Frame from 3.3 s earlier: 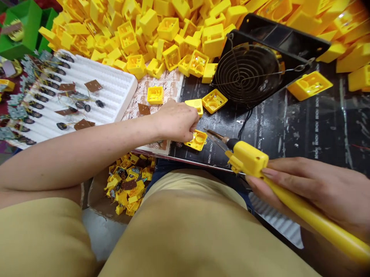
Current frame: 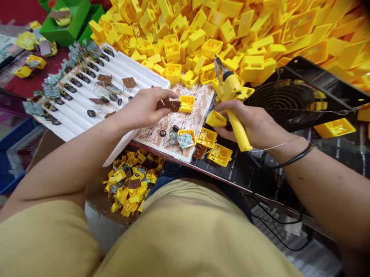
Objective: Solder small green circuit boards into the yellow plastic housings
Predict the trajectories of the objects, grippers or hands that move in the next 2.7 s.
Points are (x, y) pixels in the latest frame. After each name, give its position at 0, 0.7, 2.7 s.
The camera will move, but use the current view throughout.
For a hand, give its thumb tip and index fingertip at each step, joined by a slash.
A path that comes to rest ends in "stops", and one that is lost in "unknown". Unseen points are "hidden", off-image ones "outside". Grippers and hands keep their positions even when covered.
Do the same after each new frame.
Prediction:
yellow soldering gun: (232, 104) (223, 98) (315, 173)
yellow plastic housing: (216, 119) (208, 112) (219, 131)
left hand: (169, 109)/(178, 101) (164, 114)/(157, 117) (207, 128)/(204, 130)
right hand: (215, 128)/(212, 113) (206, 122)/(208, 104) (297, 166)/(312, 148)

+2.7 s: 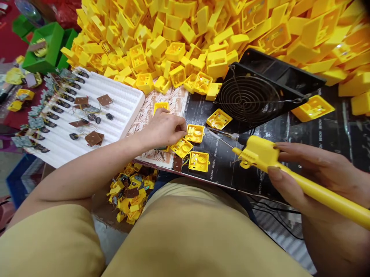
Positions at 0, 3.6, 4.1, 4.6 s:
yellow soldering gun: (277, 168) hidden hidden (285, 169)
yellow plastic housing: (182, 147) (182, 147) (182, 147) (175, 158)
left hand: (183, 132)/(181, 134) (185, 129)/(186, 130) (178, 139)/(183, 119) (165, 169)/(172, 155)

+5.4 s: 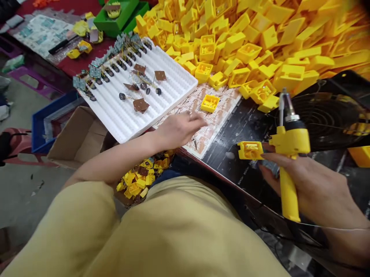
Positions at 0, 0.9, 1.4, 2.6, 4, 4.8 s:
yellow soldering gun: (289, 158) (270, 165) hidden (283, 163) (324, 209) (314, 201)
yellow plastic housing: (250, 150) (247, 165) hidden (259, 168) (252, 164) (252, 164)
yellow plastic housing: (210, 103) (221, 154) (228, 155) (228, 155) (221, 151) (221, 151)
left hand: (197, 130)/(203, 127) (223, 166)/(231, 143) (171, 78)/(173, 77) (215, 145)/(202, 133) (217, 143)/(215, 144) (218, 140)/(216, 142)
right hand: (258, 164)/(258, 153) (242, 172)/(252, 154) unknown

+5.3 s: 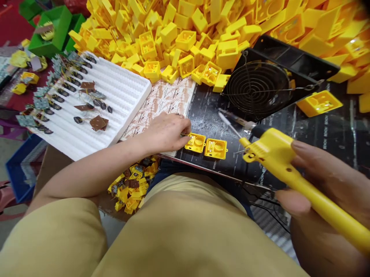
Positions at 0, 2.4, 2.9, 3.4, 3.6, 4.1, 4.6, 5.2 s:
yellow soldering gun: (283, 165) (265, 169) (249, 155) (238, 143) (235, 139) (232, 137) (237, 136) (226, 115)
green circuit board with wires: hidden hidden hidden (79, 124) (61, 79) (160, 85) (165, 135) (173, 135)
left hand: (185, 138)/(185, 132) (187, 141)/(186, 144) (192, 145)/(192, 148) (97, 123)/(88, 115) (65, 79)/(74, 80) (155, 84)/(161, 89) (156, 128)/(167, 123) (177, 126)/(172, 128)
right hand: (275, 190)/(294, 142) (258, 175)/(265, 169) unknown

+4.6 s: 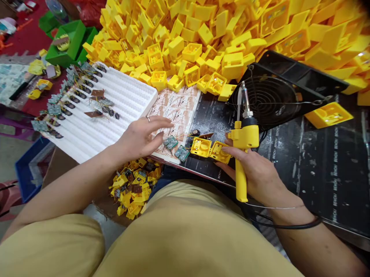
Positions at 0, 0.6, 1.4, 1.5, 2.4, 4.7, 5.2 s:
yellow soldering gun: (243, 146) (233, 126) outside (313, 159) hidden (287, 200) (279, 192)
green circuit board with wires: (171, 142) (178, 142) (283, 160) (269, 162) (270, 171) stops
left hand: (163, 136)/(173, 131) (183, 134)/(178, 136) (178, 134)/(180, 134) (183, 136)/(183, 138) (204, 148)/(200, 151) (210, 140)/(205, 143) (208, 140)/(204, 143)
right hand: (221, 162)/(223, 150) (217, 146)/(209, 137) (277, 168)/(307, 152) (248, 168)/(263, 154) unknown

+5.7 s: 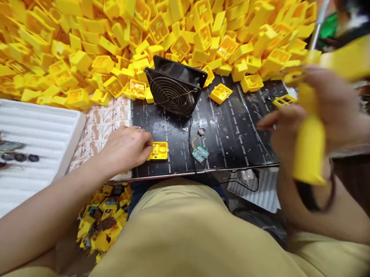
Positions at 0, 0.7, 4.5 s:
yellow soldering gun: (318, 100) (199, 145) (205, 171)
yellow plastic housing: (158, 150) (120, 146) (97, 150)
yellow plastic housing: (220, 94) (177, 146) (152, 159)
left hand: (146, 145)/(143, 149) (126, 150)/(126, 134) (141, 156)/(143, 158)
right hand: (268, 108)/(277, 86) (173, 159)/(180, 150) (197, 179)/(194, 155)

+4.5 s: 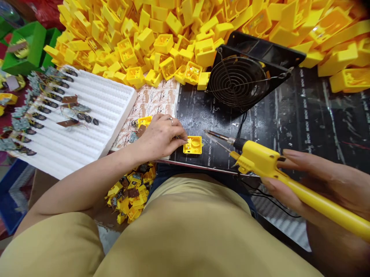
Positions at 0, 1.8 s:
yellow plastic housing: (193, 145) (194, 135)
left hand: (183, 139)/(183, 142) (183, 141)/(191, 122)

